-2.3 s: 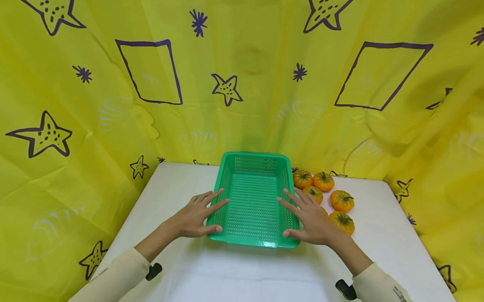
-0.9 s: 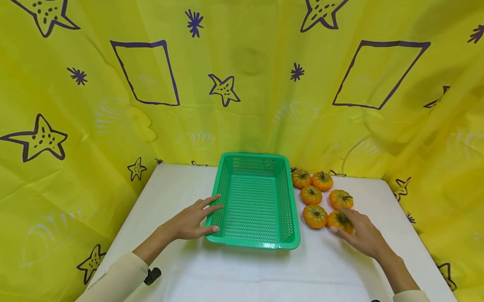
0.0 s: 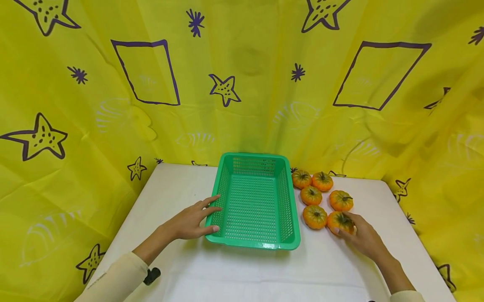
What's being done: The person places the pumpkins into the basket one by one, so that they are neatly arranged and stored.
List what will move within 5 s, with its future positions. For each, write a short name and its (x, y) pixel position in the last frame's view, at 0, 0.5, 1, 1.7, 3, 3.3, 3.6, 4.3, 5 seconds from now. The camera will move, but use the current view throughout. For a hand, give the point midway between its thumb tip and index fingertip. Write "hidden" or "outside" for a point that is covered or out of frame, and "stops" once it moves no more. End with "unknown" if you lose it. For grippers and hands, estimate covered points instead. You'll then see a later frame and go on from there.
small orange pumpkin: (340, 223) (339, 224) (339, 224) (335, 211) (307, 187) (302, 185) (297, 181) (287, 178) (275, 174)
right hand: (345, 223) (343, 224) (343, 223) (338, 210) (309, 186) (305, 183) (300, 181) (290, 175) (277, 173)

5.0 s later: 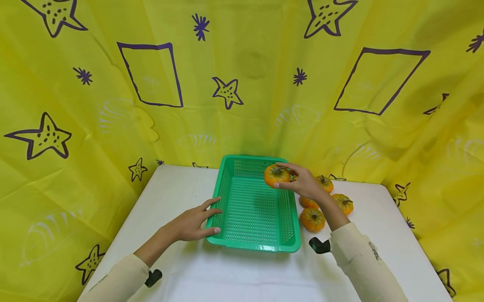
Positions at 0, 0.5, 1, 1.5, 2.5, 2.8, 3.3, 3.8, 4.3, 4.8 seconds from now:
small orange pumpkin: (277, 176) (271, 174) (263, 173) (258, 173) (249, 175) (246, 176) (244, 179) stops
right hand: (278, 175) (273, 172) (266, 171) (261, 171) (255, 172) (252, 174) (249, 177) (248, 181) stops

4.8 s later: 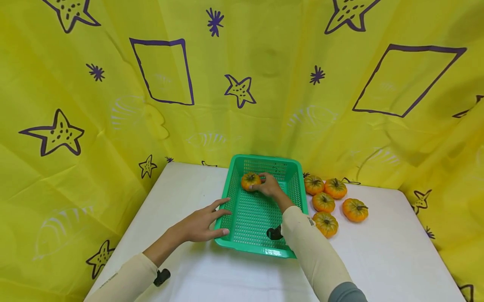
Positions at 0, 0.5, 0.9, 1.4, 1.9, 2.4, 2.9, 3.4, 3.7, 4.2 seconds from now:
right hand: (257, 181) (259, 180) (259, 180) (259, 181) (260, 175) (271, 164) (291, 170) (314, 190) (325, 204) (338, 214)

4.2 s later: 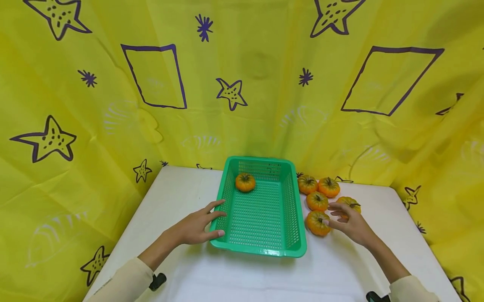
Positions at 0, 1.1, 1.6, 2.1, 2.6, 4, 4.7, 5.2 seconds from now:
small orange pumpkin: (318, 223) (318, 223) (319, 224) (325, 216) (328, 207) (316, 188) (303, 182) (292, 179)
right hand: (331, 212) (325, 223) (326, 224) (331, 215) (335, 205) (322, 186) (309, 181) (297, 177)

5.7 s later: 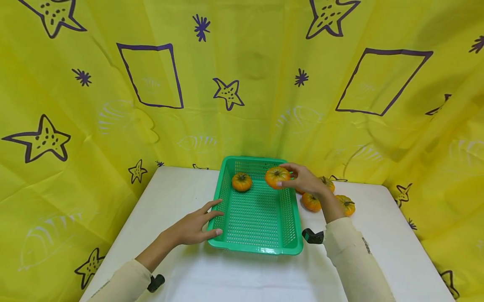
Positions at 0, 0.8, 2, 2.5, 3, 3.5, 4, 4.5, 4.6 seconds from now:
small orange pumpkin: (278, 177) (262, 179) (249, 192) (247, 197) (245, 199) (243, 200) stops
right hand: (283, 175) (266, 176) (253, 190) (252, 194) (251, 197) (250, 199) stops

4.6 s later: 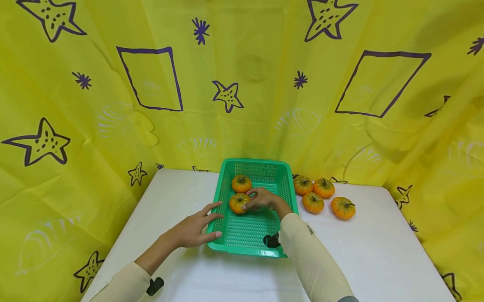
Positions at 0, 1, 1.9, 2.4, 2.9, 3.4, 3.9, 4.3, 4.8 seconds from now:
right hand: (248, 202) (248, 202) (255, 183) (272, 179) (296, 179) (328, 186) (343, 194) (348, 202) (349, 206)

